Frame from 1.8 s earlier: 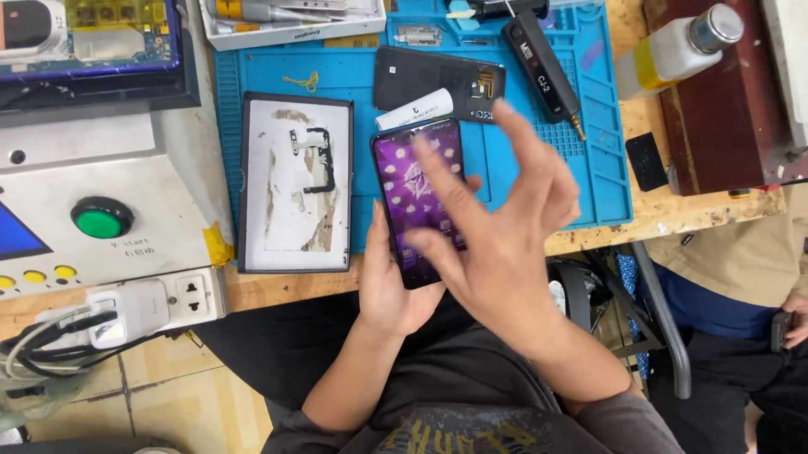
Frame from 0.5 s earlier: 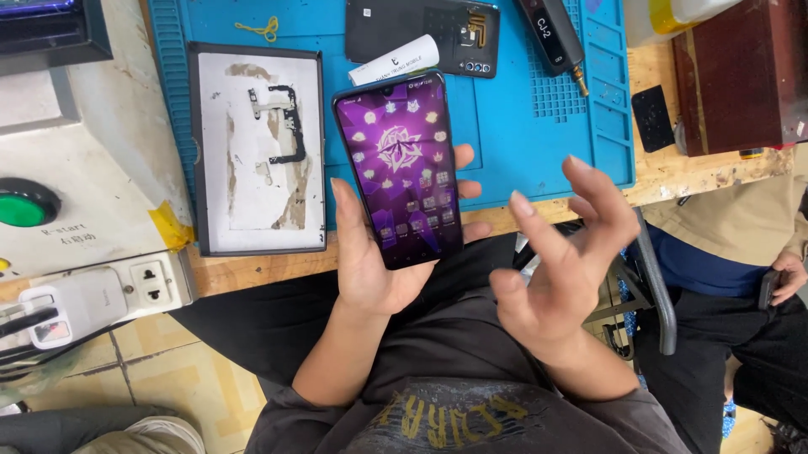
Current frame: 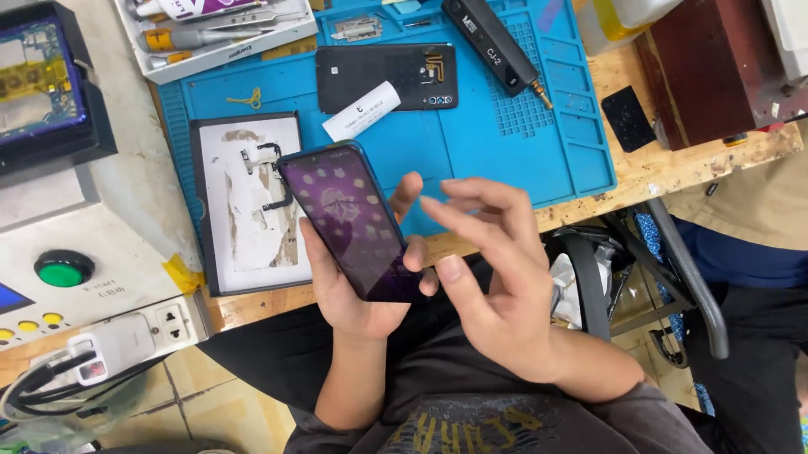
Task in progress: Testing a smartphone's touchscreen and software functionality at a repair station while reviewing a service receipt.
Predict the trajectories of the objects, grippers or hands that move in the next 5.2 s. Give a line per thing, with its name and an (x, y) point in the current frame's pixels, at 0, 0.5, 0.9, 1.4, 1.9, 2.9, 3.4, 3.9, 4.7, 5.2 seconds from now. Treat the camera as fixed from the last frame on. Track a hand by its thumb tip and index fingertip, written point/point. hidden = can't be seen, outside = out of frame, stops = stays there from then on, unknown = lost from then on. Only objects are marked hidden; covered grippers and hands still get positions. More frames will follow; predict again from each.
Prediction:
black smartphone with blue frame: (352, 223) (365, 210) (371, 206) stops
left hand: (307, 224)/(376, 175) (320, 218)/(388, 168) (322, 221)/(398, 166) (324, 217)/(399, 160) (314, 214)/(393, 158) (320, 213)/(402, 166) (321, 216)/(406, 175) (320, 217)/(402, 167) stops
right hand: (446, 254)/(433, 199) (429, 247)/(418, 194) (418, 244)/(411, 188) (413, 250)/(410, 188) (442, 308)/(439, 252) (433, 333)/(424, 258) (411, 343)/(397, 273) (483, 296)/(477, 235) (447, 343)/(429, 280) (432, 343)/(406, 281)

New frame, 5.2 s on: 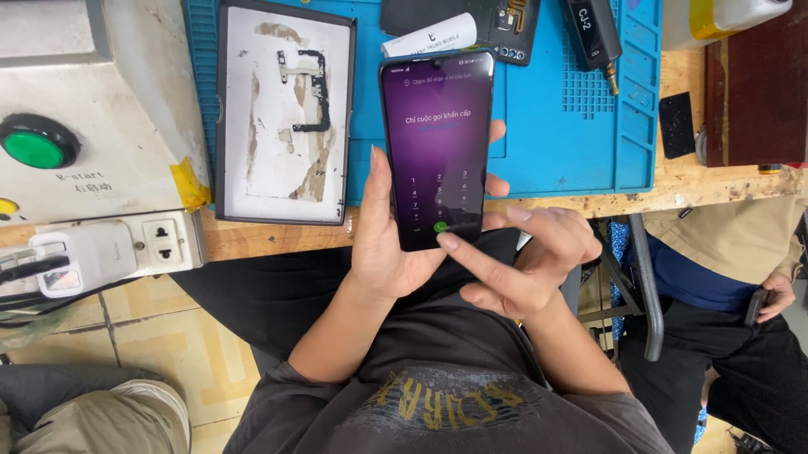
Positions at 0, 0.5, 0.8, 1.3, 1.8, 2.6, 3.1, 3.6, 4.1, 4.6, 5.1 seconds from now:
left hand: (377, 149)/(473, 118) (377, 148)/(474, 117) (376, 148)/(472, 116) (377, 145)/(471, 123) (377, 144)/(477, 115) (380, 152)/(473, 112) (380, 151)/(474, 112) (380, 159)/(475, 122) (375, 161)/(472, 141) (378, 147)/(478, 137) (371, 155)/(480, 147)
right hand: (473, 311)/(450, 241) (473, 322)/(454, 254) (473, 314)/(451, 245) (464, 314)/(444, 247) (510, 295)/(498, 231) (484, 311)/(474, 242) (491, 295)/(482, 226) (558, 212)/(521, 157) (535, 204)/(498, 146) (522, 196)/(491, 139) (549, 207)/(494, 144)

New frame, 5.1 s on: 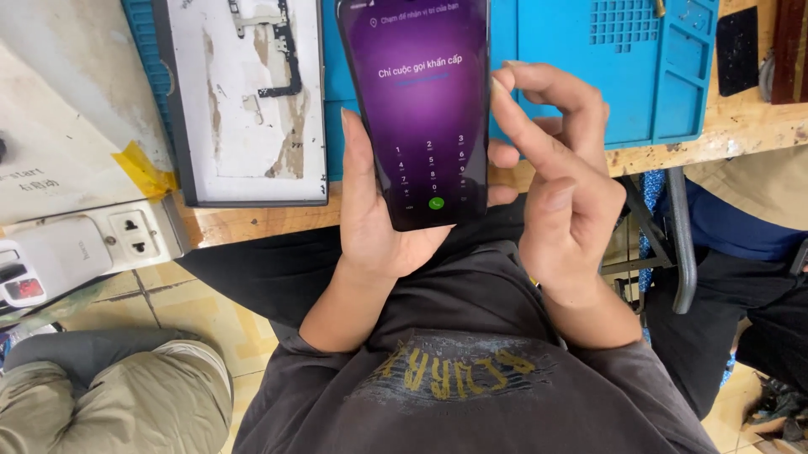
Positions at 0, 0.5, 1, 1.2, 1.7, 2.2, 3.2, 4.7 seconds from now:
black smartphone with blue frame: (423, 103) (428, 110) (432, 119) (428, 118) (440, 119) (437, 117) (435, 113) (434, 111)
left hand: (347, 122)/(480, 102) (356, 123)/(472, 65) (356, 126)/(471, 59) (355, 125)/(469, 57) (363, 123)/(479, 72) (357, 122)/(478, 70) (358, 121)/(477, 75) (354, 119)/(483, 71)
right hand: (562, 184)/(495, 99) (506, 295)/(489, 209) (533, 279)/(508, 187) (557, 267)/(521, 171) (474, 266)/(451, 158) (514, 265)/(501, 146) (480, 278)/(462, 165) (499, 319)/(475, 233)

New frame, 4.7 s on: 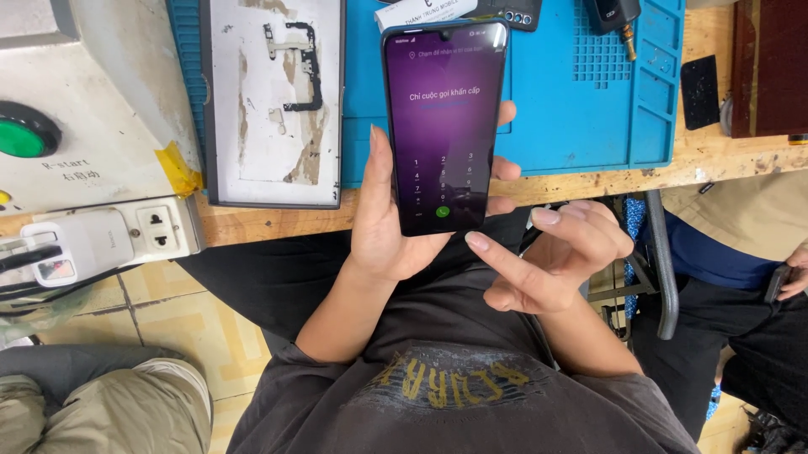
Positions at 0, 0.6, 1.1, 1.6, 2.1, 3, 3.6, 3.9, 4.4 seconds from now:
black smartphone with blue frame: (443, 127) (438, 120) (444, 131) (441, 137) (467, 131) (470, 117) (451, 120) stops
left hand: (375, 131)/(485, 98) (370, 121)/(477, 89) (381, 130)/(496, 100) (381, 136)/(487, 103) (402, 120)/(502, 87) (391, 111)/(513, 97) (399, 125)/(477, 75) (396, 128)/(477, 79) (393, 128)/(482, 89)
right hand: (495, 315)/(474, 238) (518, 256)/(509, 167) (551, 208)/(508, 147) (535, 208)/(506, 136) (549, 188)/(534, 108) (546, 211)/(525, 149) (525, 267)/(497, 201) (535, 265)/(512, 196) (522, 270)/(508, 204)

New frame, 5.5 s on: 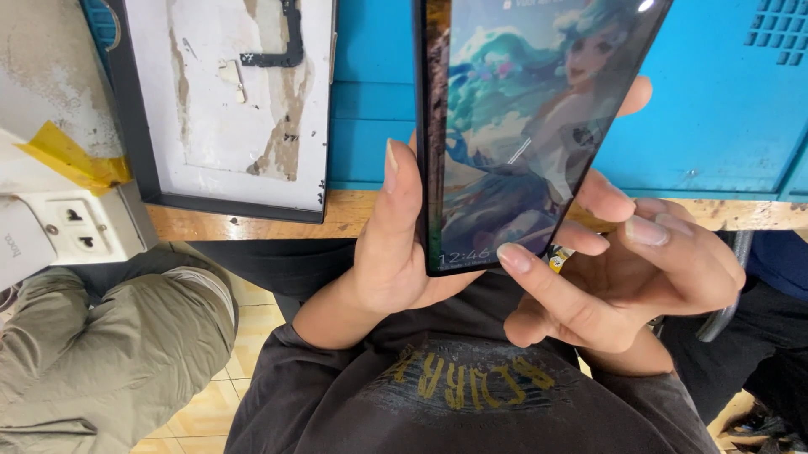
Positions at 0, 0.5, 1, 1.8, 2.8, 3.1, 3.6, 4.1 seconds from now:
black smartphone with blue frame: (520, 116) (516, 115) (507, 107) (507, 103) (498, 116) (496, 115) stops
left hand: (396, 143)/(521, 117) (393, 138)/(514, 109) (389, 142)/(566, 153) (388, 136)/(551, 127) (385, 148)/(576, 85) (385, 147)/(565, 78) stops
right hand: (520, 296)/(520, 251) (541, 267)/(522, 228) (557, 271)/(572, 273) (517, 298)/(525, 234) (547, 348)/(547, 246) (519, 344)/(521, 233) (519, 332)/(529, 203) (521, 354)/(530, 229)

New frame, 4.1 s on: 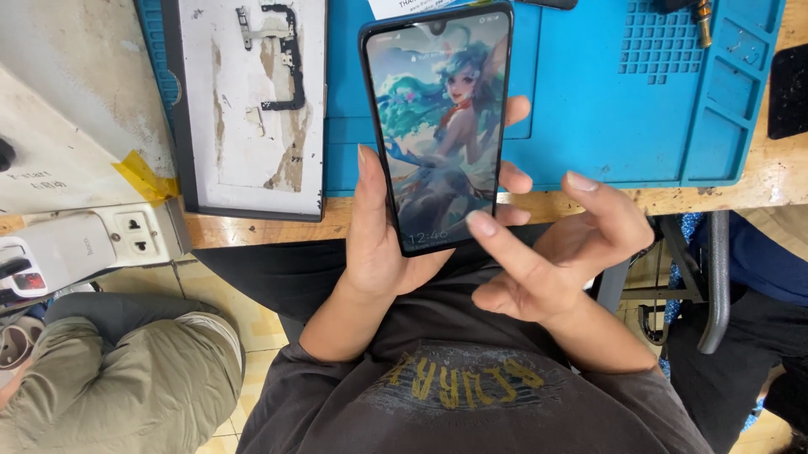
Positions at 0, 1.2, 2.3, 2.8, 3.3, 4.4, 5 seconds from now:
black smartphone with blue frame: (439, 129) (441, 126) (458, 136) hidden hidden outside outside
left hand: (365, 152)/(489, 102) (368, 151)/(500, 100) (353, 146)/(532, 66) unknown
right hand: (481, 308)/(478, 210) (486, 308)/(490, 208) (628, 395)/(646, 165) unknown

